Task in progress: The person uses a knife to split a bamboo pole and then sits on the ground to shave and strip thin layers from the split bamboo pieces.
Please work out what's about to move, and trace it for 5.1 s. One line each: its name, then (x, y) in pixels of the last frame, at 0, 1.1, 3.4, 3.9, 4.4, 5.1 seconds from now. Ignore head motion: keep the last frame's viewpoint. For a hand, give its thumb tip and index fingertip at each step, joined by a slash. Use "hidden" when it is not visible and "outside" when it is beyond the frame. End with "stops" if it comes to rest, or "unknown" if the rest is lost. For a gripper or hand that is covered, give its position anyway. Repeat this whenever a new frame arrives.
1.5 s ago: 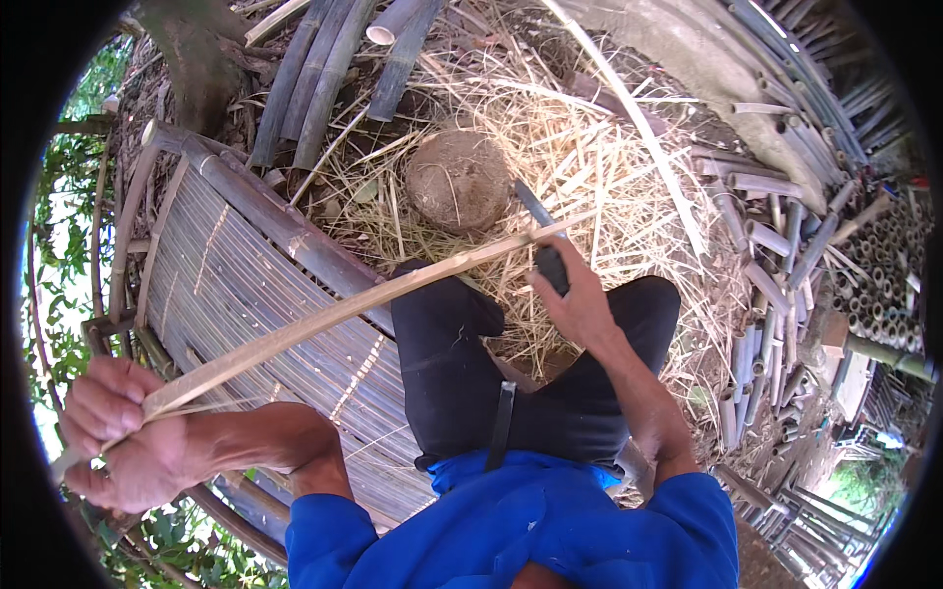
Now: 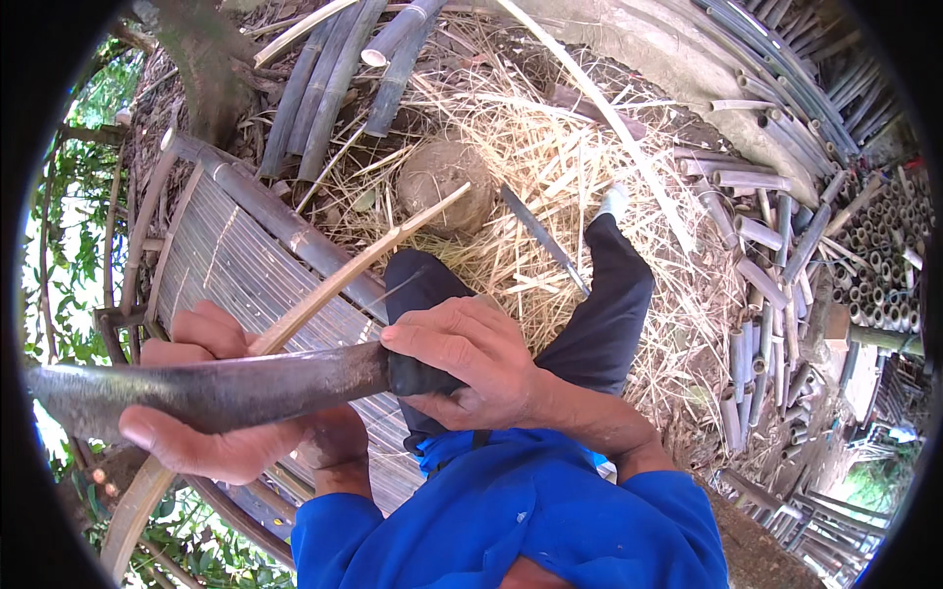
long split bamboo strip: (302, 312) (408, 357) hidden hidden hidden (383, 258)
machete with black handle: (258, 387) (449, 288) (475, 205) (460, 191) (486, 221) (356, 245)
left hand: (133, 421)/(139, 336) outside/(367, 568) unknown
right hand: (400, 376)/(398, 333) (470, 334)/(488, 310) (476, 224)/(489, 217) (477, 227)/(490, 222) (482, 229)/(493, 219) (449, 319)/(453, 291)

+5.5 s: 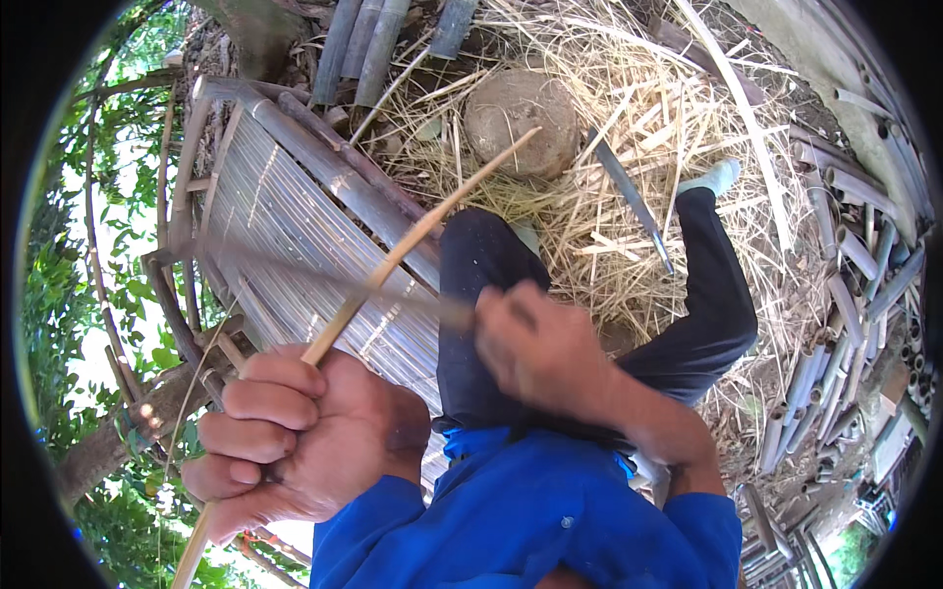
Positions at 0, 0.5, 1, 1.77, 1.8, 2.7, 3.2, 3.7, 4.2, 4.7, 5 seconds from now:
long split bamboo strip: (357, 299) (351, 270) (317, 281) (362, 322) (361, 328) (352, 265) (366, 276) (369, 278) (334, 242) (323, 287) (227, 379)
machete with black handle: (361, 290) (533, 167) (521, 152) (456, 247) (464, 275) (593, 180) (324, 329) (481, 215) (584, 166) (387, 244) (563, 163)
left hand: (218, 549)/(255, 480) (177, 509)/(217, 457) (170, 519)/(191, 449) (265, 557)/(261, 489) (261, 554)/(259, 485) (183, 493)/(200, 431) (213, 525)/(200, 454) (219, 524)/(212, 448) (160, 457)/(165, 395) (230, 504)/(194, 407) (217, 447)/(212, 361)
right hand: (492, 322)/(502, 307) (543, 202)/(549, 190) (550, 208)/(561, 198) (498, 297)/(500, 280) (493, 311)/(496, 297) (593, 206)/(599, 195) (475, 332)/(493, 321) (512, 258)/(515, 244) (584, 205)/(590, 194) (492, 278)/(502, 258) (564, 207)/(570, 191)

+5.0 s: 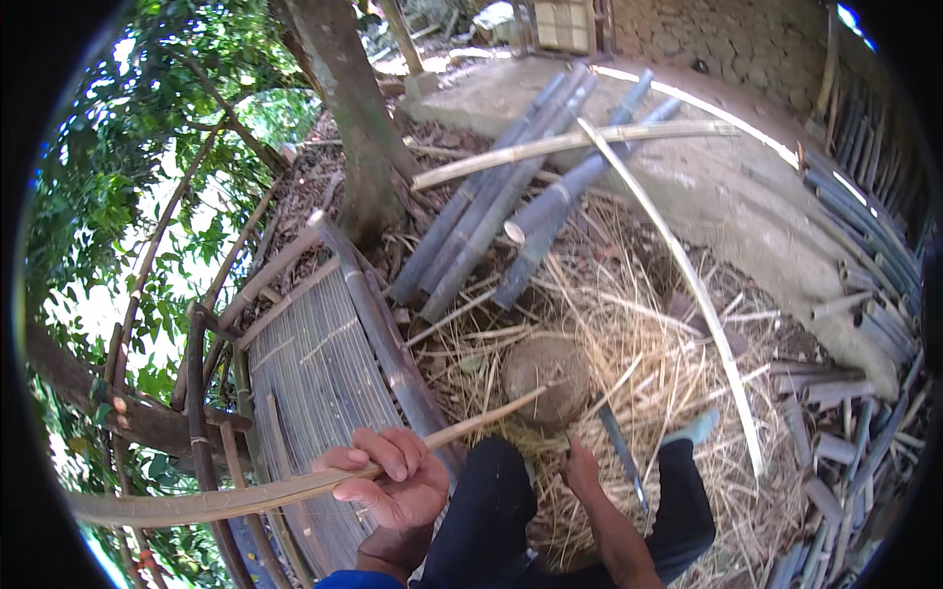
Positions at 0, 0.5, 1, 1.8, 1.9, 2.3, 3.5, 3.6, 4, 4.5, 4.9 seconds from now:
long split bamboo strip: (361, 470) (500, 206) (462, 287) (535, 395) (534, 416) (580, 397) (555, 450) (556, 440) (553, 443) (539, 421) (590, 460)
machete with black handle: (564, 420) (612, 373) (674, 337) (530, 419) (585, 348) (709, 240) (577, 414) (650, 337) (657, 301) (546, 441) (753, 273)
left hand: (326, 501)/(351, 456) (526, 335)/(525, 309) (449, 334)/(466, 317) (498, 459)/(526, 453) (500, 469)/(527, 463) (479, 539)/(485, 525) (479, 539)/(492, 533) (468, 548)/(481, 542) (467, 532)/(485, 529) (491, 516)/(507, 490) (449, 588)/(456, 572)
right hand: (558, 454)/(566, 442) (611, 433)/(620, 437) (661, 407)/(673, 422) (564, 455)/(619, 442) (598, 413)/(644, 413) (730, 301)/(745, 310) (605, 451)/(654, 429) (673, 391)/(703, 381) (679, 381)/(695, 397) (578, 476)/(629, 461) (761, 323)/(764, 350)

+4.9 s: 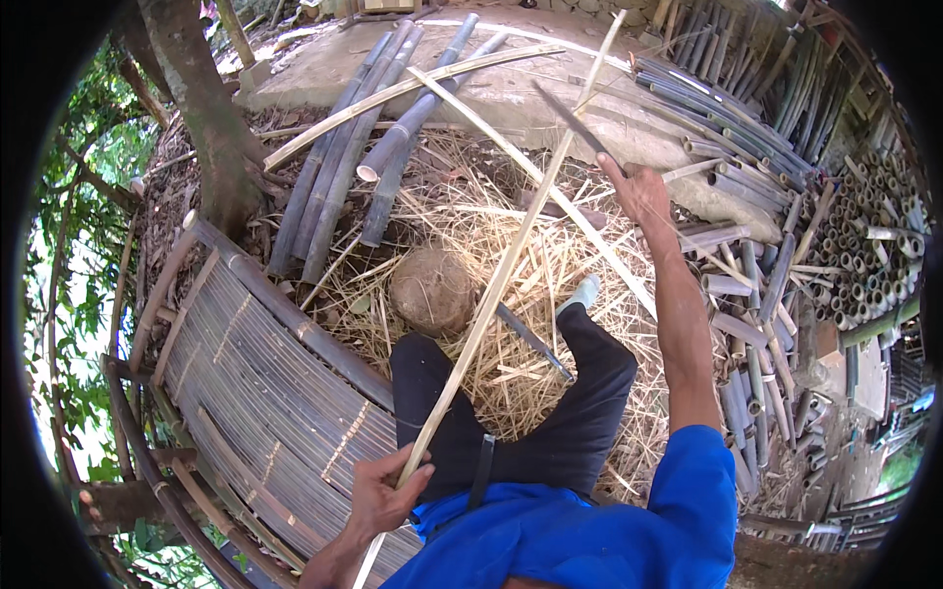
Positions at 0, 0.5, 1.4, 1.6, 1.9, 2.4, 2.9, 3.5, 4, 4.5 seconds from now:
long split bamboo strip: (494, 292) (426, 292) (509, 340) (513, 333) (509, 332) (498, 326) (513, 315) (492, 310) (430, 300) (354, 427)
machete with black handle: (582, 131) (433, 324) (601, 168) (591, 179) (581, 174) (567, 166) (570, 181) (516, 204) (520, 228) (438, 421)
left hand: (432, 462)/(429, 446) (429, 345)/(440, 325) (434, 475)/(441, 459) (430, 478)/(432, 455) unknown
right hand: (598, 161)/(613, 189) (474, 325)/(503, 311) (585, 188)/(578, 214) (572, 203)/(572, 218) (563, 205)/(561, 227) (554, 198)/(555, 223) (558, 212)/(556, 230) (507, 255)/(509, 276) (482, 263)/(474, 276) (460, 445)/(457, 429)

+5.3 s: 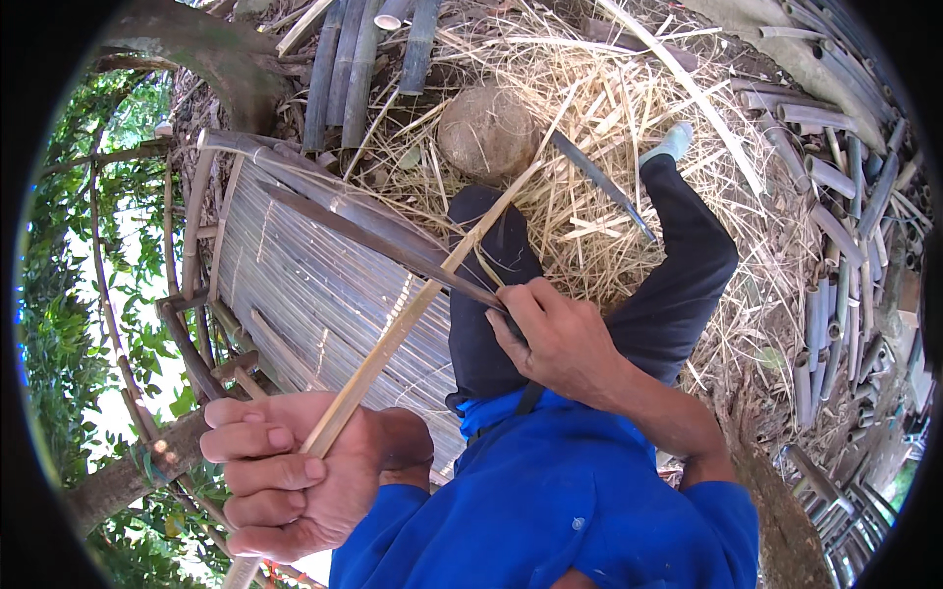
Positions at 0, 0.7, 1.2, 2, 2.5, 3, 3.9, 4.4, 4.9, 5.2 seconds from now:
long split bamboo strip: (390, 339) (408, 320) (418, 260) (350, 333) (353, 314) (353, 282) (375, 231) (369, 219) (400, 213) (401, 215)
machete with black handle: (405, 256) (484, 245) (532, 199) (388, 281) (500, 174) (369, 272) (574, 172) (531, 158) (467, 145) (488, 158)
left hand: (231, 555)/(297, 504) (242, 548)/(313, 510) (245, 449)/(319, 396) outside/(253, 563) outside/(226, 555) (203, 517)/(245, 444) (150, 467)/(196, 396) (137, 402)/(180, 367) (123, 392)/(183, 343) (135, 390)/(190, 332)
right hand: (499, 316)/(515, 303) (528, 280)/(530, 270) (568, 243)/(573, 228) (479, 316)/(485, 302) (534, 207)/(536, 197) (480, 283)/(490, 278) (581, 203)/(592, 193) (543, 189)/(556, 180) (505, 174)/(518, 160) (505, 179)/(519, 173)

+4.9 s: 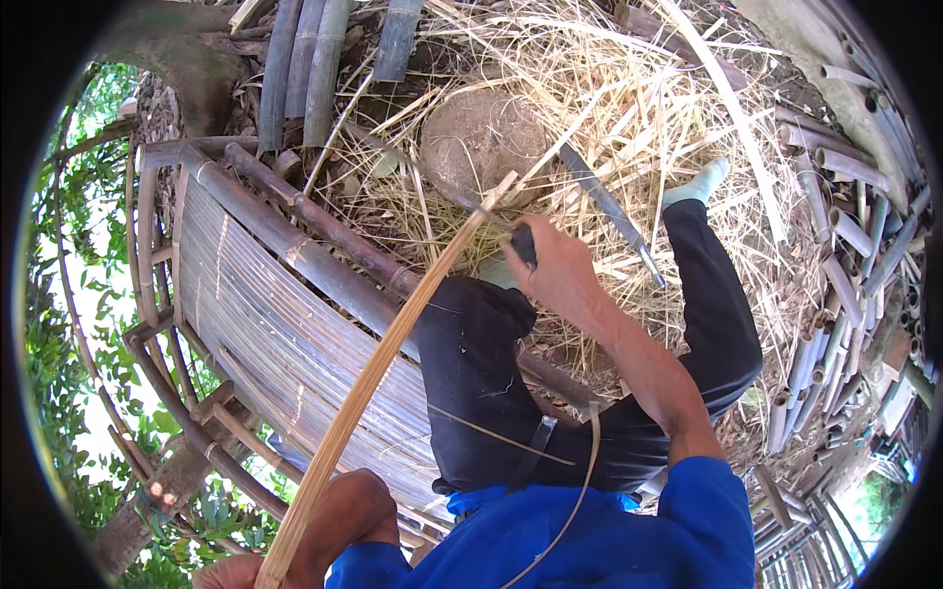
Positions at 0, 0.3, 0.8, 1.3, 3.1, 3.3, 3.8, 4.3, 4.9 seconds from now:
long split bamboo strip: (376, 368) (378, 366) (384, 344) (285, 462) (331, 577) (377, 586) (379, 568) (374, 527) (257, 442)
machete with black handle: (460, 199) (486, 213) (503, 206) (536, 191) (515, 431) (445, 459) (477, 391) (533, 245) (440, 259)
right hand: (509, 247)/(527, 225) (507, 247)/(526, 238) (526, 224)/(539, 219) (564, 262)/(576, 240) (541, 471)/(552, 456) (487, 487)/(503, 477) (492, 435)/(504, 418) (558, 288)/(561, 273) (508, 312)/(517, 297)

